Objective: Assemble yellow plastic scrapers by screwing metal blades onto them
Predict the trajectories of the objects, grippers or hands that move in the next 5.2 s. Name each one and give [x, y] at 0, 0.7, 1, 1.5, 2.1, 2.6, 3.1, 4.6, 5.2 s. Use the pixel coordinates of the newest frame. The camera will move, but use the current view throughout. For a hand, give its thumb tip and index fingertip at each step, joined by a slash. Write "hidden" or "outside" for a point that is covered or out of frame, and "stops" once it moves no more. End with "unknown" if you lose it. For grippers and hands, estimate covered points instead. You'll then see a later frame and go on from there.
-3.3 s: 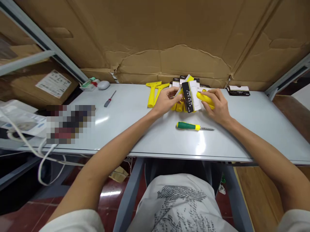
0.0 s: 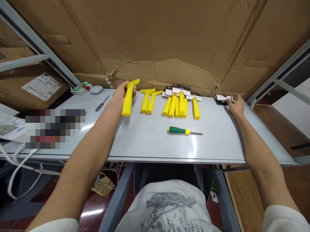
yellow plastic scraper: [196, 107] [196, 107] [196, 107] [201, 105] [202, 90] [187, 99] [186, 99] [165, 88] [142, 94]
black and white card sleeve: [195, 98] [195, 98] [195, 98] [197, 96] [206, 78] [182, 94] [183, 99] [230, 90] [230, 100]
right hand: [228, 100]/[234, 96] [229, 102]/[235, 97] [222, 95]/[222, 93] [202, 105]/[198, 102] [203, 103]/[197, 96] [198, 107]/[188, 106] [197, 108]/[188, 104] [220, 98]/[225, 91] [234, 95]/[238, 94]

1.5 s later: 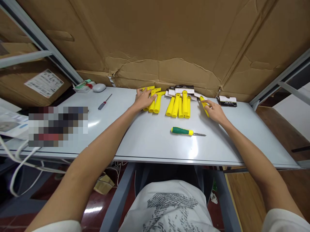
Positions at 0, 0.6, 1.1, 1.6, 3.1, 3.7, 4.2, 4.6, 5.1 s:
yellow plastic scraper: [204, 106] [207, 91] [190, 100] [190, 101] [169, 88] [145, 94] [140, 97] [139, 100] [140, 102]
black and white card sleeve: [200, 97] [209, 79] [185, 95] [186, 99] [233, 92] [233, 101] [228, 101] stops
left hand: [159, 97]/[154, 95] [159, 99]/[157, 93] [172, 93]/[172, 94] [180, 102]/[176, 101] [156, 86]/[153, 90] [138, 75]/[135, 83] [140, 84]/[133, 87] [147, 93]/[138, 83] [148, 101]/[145, 88]
right hand: [205, 106]/[201, 103] [206, 104]/[201, 97] [201, 108]/[191, 106] [200, 109]/[192, 105] [223, 99]/[228, 93] [237, 97]/[241, 95] [231, 103]/[237, 99] stops

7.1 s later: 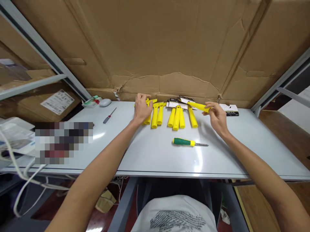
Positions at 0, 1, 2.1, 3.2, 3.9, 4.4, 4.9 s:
yellow plastic scraper: [195, 105] [187, 105] [190, 126] [171, 109] [164, 109] [155, 116] [144, 109]
black and white card sleeve: [186, 100] [175, 105] [181, 118] [181, 122] [218, 102] [243, 104] [240, 103]
left hand: [150, 102]/[151, 98] [173, 103]/[171, 105] [183, 113]/[181, 118] [156, 95]/[158, 103] [148, 94]/[151, 98] [152, 93]/[154, 102] [142, 95]/[140, 97]
right hand: [209, 109]/[205, 109] [204, 108]/[208, 110] [190, 123]/[191, 111] [193, 123]/[192, 123] [220, 103]/[231, 96] [243, 101]/[244, 99] [237, 101]/[239, 100]

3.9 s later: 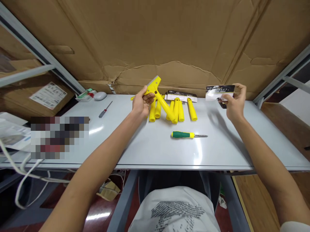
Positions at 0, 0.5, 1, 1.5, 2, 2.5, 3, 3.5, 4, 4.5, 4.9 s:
yellow plastic scraper: [162, 101] [153, 109] [140, 102] [145, 102] [147, 102] [147, 103] [150, 104] stops
yellow plastic scraper: [191, 108] [191, 108] [191, 108] [191, 108] [191, 108] [191, 108] [191, 108] [196, 101] [206, 89] [192, 96] [193, 101]
black and white card sleeve: [220, 93] [246, 95] [243, 95] [239, 93] [234, 101] [234, 101] stops
black and white card sleeve: [189, 98] [189, 98] [189, 98] [189, 98] [189, 98] [189, 98] [189, 98] [191, 97] [190, 86] [178, 95] [179, 101]
left hand: [145, 85]/[148, 90] [150, 85]/[152, 94] [139, 87]/[136, 88] [147, 98]/[144, 91] [147, 94]/[149, 96] [143, 100]/[143, 97] [146, 99]/[149, 97] [145, 98]/[148, 96] [148, 93]/[149, 89] [173, 100]/[170, 96] [174, 103]/[173, 99]
right hand: [221, 94]/[234, 87] [246, 92]/[247, 90] [239, 92]/[242, 92] [241, 93]/[245, 92] [242, 94]/[241, 97] unknown

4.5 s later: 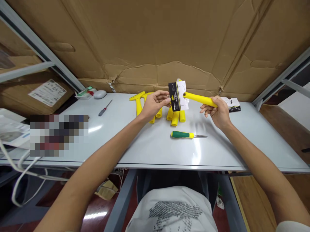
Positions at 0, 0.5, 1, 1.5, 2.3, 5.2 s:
yellow plastic scraper: [193, 97] [193, 102] [187, 111] [176, 94] hidden [142, 106]
black and white card sleeve: [178, 96] [179, 101] [187, 112] [200, 101] [238, 95] [227, 102]
left hand: [174, 100]/[170, 96] [175, 103]/[173, 100] [183, 110]/[180, 110] [162, 94]/[160, 94] unknown
right hand: [211, 97]/[210, 101] [205, 102]/[209, 106] [187, 124]/[185, 103] [196, 115]/[202, 95] [239, 93]/[243, 92] [225, 107]/[233, 98]

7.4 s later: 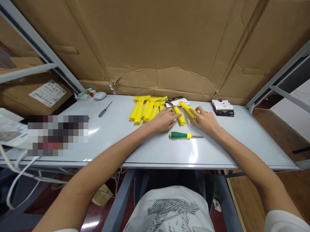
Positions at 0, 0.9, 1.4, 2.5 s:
yellow plastic scraper: [186, 108] [187, 105] [192, 111] [180, 104]
black and white card sleeve: [180, 101] [174, 102] [184, 108] [191, 110]
left hand: [173, 120]/[180, 115] [173, 103]/[169, 100] [180, 108]/[177, 108] [170, 100]/[165, 103]
right hand: [194, 116]/[189, 108] [201, 104]/[201, 107] [182, 130]/[184, 101] [190, 123]/[191, 99]

